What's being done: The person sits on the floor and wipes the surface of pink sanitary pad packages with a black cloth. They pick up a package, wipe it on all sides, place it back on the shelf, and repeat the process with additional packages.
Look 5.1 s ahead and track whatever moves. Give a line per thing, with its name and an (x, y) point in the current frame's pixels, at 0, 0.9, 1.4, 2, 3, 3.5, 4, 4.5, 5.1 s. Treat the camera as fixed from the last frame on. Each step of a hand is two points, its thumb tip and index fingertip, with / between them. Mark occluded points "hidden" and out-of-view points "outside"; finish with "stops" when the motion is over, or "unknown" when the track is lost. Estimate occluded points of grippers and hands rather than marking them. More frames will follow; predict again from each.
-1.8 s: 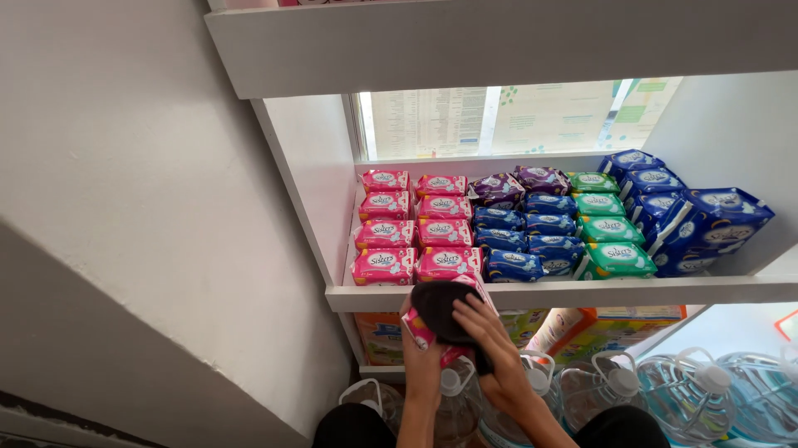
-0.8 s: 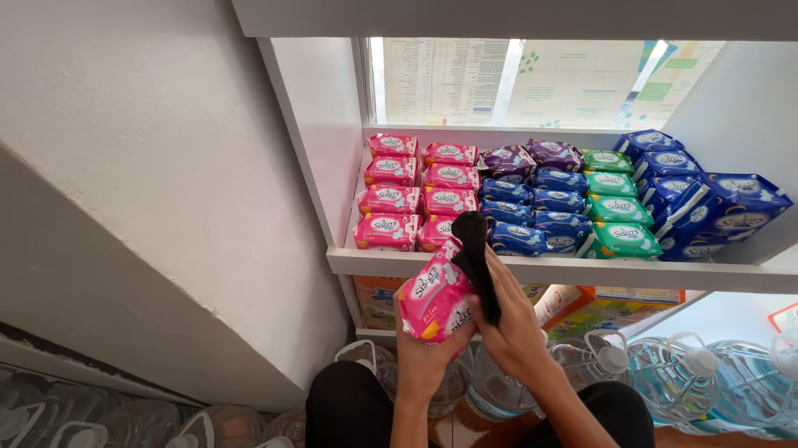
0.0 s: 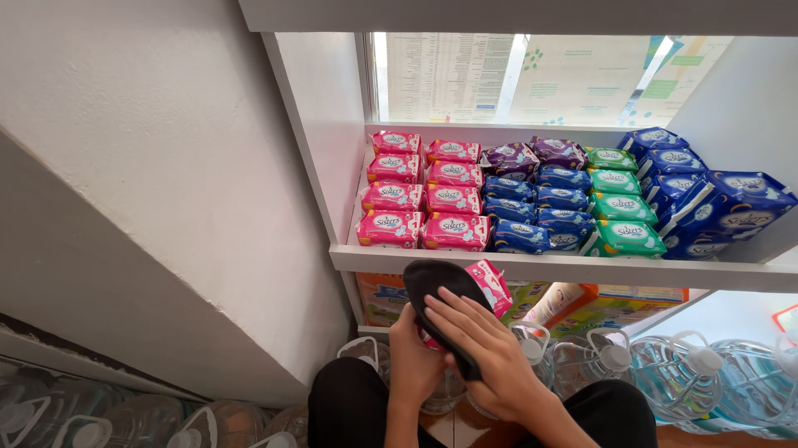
black cloth: (443, 299) (462, 297) (443, 301) (444, 303) (473, 295) (491, 312) (503, 296) (470, 314) (471, 328)
pink sanitary pad package: (469, 301) (450, 332) (442, 334) (458, 328) (449, 337) (433, 325) (453, 339) (429, 313) (439, 307)
left hand: (455, 340)/(442, 307) (462, 363)/(444, 306) (454, 363)/(440, 313) (460, 355)/(447, 330) (454, 353)/(442, 326) (427, 335)/(421, 322) (450, 335)/(444, 318) (413, 316)/(436, 310) (413, 310)/(438, 303)
right hand: (447, 362)/(426, 312) (467, 316)/(456, 286) (451, 310)/(440, 293) (453, 343)/(439, 296) (481, 308)/(473, 281) (486, 348)/(485, 315) (505, 319)/(509, 282) (474, 372)/(458, 319) (466, 380)/(452, 331)

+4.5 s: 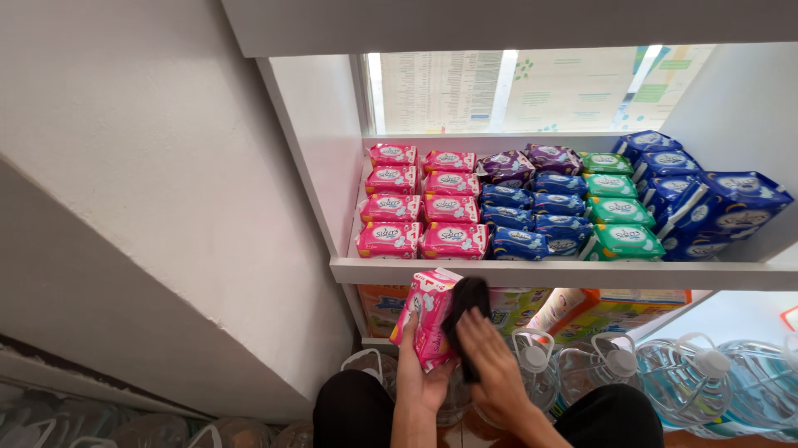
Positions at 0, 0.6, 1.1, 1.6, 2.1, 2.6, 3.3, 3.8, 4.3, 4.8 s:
black cloth: (468, 317) (468, 330) (494, 284) (499, 306) (501, 289) (444, 304) (468, 299) (472, 306) (494, 308) (493, 309)
pink sanitary pad package: (428, 317) (437, 310) (449, 306) (456, 313) (453, 317) (453, 313) (461, 321) (485, 310) (505, 316) (520, 325)
left hand: (411, 320)/(434, 314) (411, 314)/(436, 307) (449, 314)/(436, 299) (477, 331)/(423, 292) (474, 343)/(436, 298) (444, 342)/(422, 303) (480, 348)/(450, 294) (463, 344)/(457, 309) (481, 345)/(475, 321) (495, 355)/(488, 327)
right hand: (473, 375)/(456, 322) (465, 382)/(450, 334) (493, 335)/(464, 274) (505, 324)/(481, 263) (489, 314)/(464, 266) (450, 364)/(405, 313) (484, 342)/(443, 295) (490, 367)/(446, 310) (490, 361)/(461, 302) (491, 347)/(464, 305)

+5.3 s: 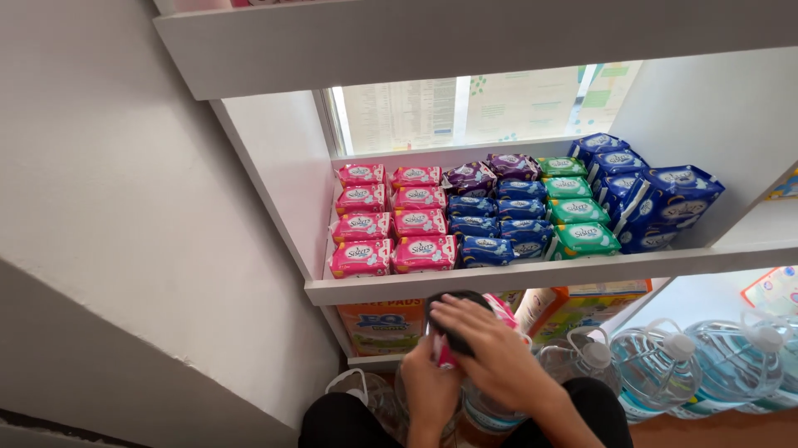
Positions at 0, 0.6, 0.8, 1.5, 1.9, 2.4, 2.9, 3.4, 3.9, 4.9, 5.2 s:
black cloth: (456, 316) (456, 330) (467, 329) (465, 340) (475, 333) (490, 336) (484, 352) (476, 358) (467, 345) (476, 354) (474, 346)
pink sanitary pad package: (476, 331) (468, 337) (445, 348) (461, 365) (462, 364) (473, 370) (460, 381) (439, 373) (462, 397) (450, 387) (456, 392)
left hand: (451, 346)/(447, 349) (455, 369)/(444, 335) (462, 365)/(437, 324) (476, 375)/(460, 341) (470, 381)/(463, 339) (480, 392)/(464, 344) (472, 371)/(461, 360) (434, 352)/(434, 354) (477, 395)/(462, 371) (452, 374)/(451, 371) (468, 385)/(459, 373)
right hand: (455, 356)/(430, 313) (463, 375)/(436, 324) (488, 371)/(456, 317) (464, 341)/(450, 319) (475, 332)/(462, 312) (492, 341)/(491, 364) (485, 366)/(475, 335) (475, 389)/(464, 352) (473, 364)/(451, 342) (475, 388)/(465, 353) (480, 377)/(465, 344)

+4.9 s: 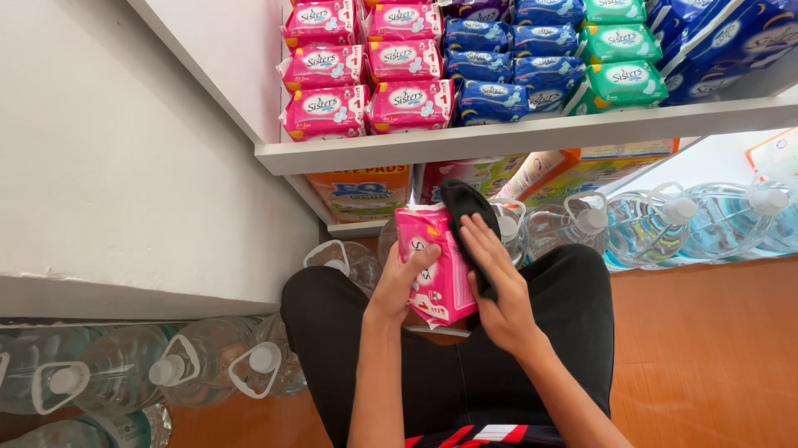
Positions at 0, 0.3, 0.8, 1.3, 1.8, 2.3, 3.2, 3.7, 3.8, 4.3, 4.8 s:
black cloth: (471, 230) (471, 222) (504, 224) (493, 226) (473, 216) (477, 224) (475, 136) (469, 166) (464, 157) (464, 179) (436, 166)
pink sanitary pad package: (435, 264) (442, 271) (453, 247) (440, 242) (429, 241) (423, 237) (417, 132) (423, 181) (443, 204) (423, 199) (422, 208)
left hand: (440, 250)/(438, 246) (458, 264)/(448, 249) (438, 217)/(454, 227) (414, 210)/(438, 221) (404, 212)/(426, 218) (404, 212)/(412, 218) (407, 114)/(389, 132) (436, 165)/(403, 161) (462, 192)/(430, 174) (417, 186)/(396, 188) (429, 244)/(401, 182)
right hand: (467, 270)/(458, 229) (475, 260)/(459, 219) (510, 241)/(516, 201) (490, 249)/(500, 210) (475, 246)/(483, 206) (474, 259)/(481, 218) (457, 176)/(470, 131) (473, 175)/(452, 151) (469, 164)/(450, 145) (469, 177)/(455, 186) (452, 152)/(451, 171)

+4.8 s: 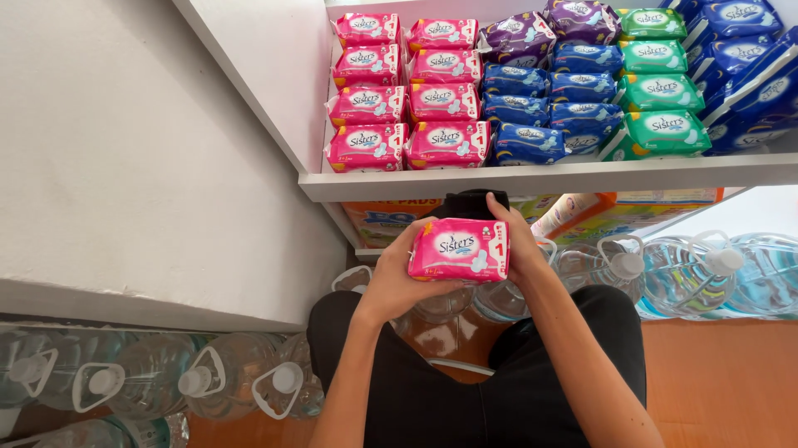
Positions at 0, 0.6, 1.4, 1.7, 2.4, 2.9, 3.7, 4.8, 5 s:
black cloth: (471, 205) (501, 282) (490, 287) (491, 292) (480, 302) (533, 214) (484, 244) (478, 286) (501, 279)
pink sanitary pad package: (459, 250) (351, 68) (353, 75) stops
pink sanitary pad package: (367, 147) (367, 147) (367, 147) (373, 152) (374, 152) (412, 206) (449, 279) (489, 280) (469, 299)
left hand: (464, 286)/(440, 223) (359, 100)/(334, 59) (377, 191)/(342, 137) (370, 190)/(363, 132) (354, 168)/(363, 124) (399, 205)/(358, 182) (471, 291)/(446, 258) (473, 310)/(463, 267) (489, 324)/(469, 274)
right hand: (489, 194)/(486, 210) (527, 266)/(510, 272) (497, 257)/(501, 267) (511, 272)/(504, 279) (502, 278)/(495, 283) (536, 230)/(536, 196) (494, 285)/(490, 226) (475, 347)/(447, 292) (498, 330)/(477, 281)

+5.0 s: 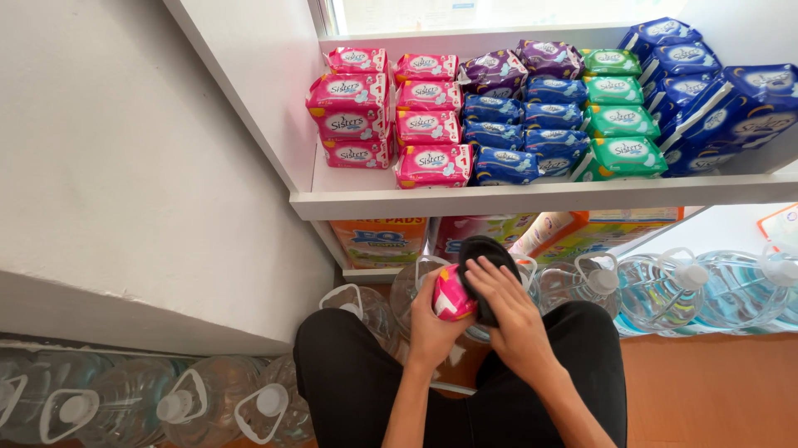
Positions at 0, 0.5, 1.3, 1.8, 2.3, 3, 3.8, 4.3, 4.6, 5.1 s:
black cloth: (487, 271) (466, 280) (463, 270) (453, 287) (478, 278) (459, 281) (421, 286) (481, 273) (448, 294) (460, 284)
pink sanitary pad package: (459, 291) (475, 271) (438, 287) (472, 285) (469, 306) (444, 295) (451, 286) (459, 304) (436, 295) (454, 292)
left hand: (478, 316)/(458, 269) (460, 301)/(450, 262) (462, 305)/(431, 268) (465, 315)/(451, 287) (486, 332)/(463, 283) (458, 317)/(437, 278) (434, 315)/(429, 288) (469, 313)/(444, 280) (422, 293)/(422, 282) (436, 283)/(443, 280)
right hand: (487, 320)/(466, 273) (476, 343)/(444, 290) (475, 319)/(456, 277) (463, 324)/(443, 293) (484, 290)/(473, 265) (457, 316)/(451, 279) (421, 317)/(407, 282) (494, 284)/(477, 264) (446, 352)/(438, 305) (447, 348)/(445, 299)

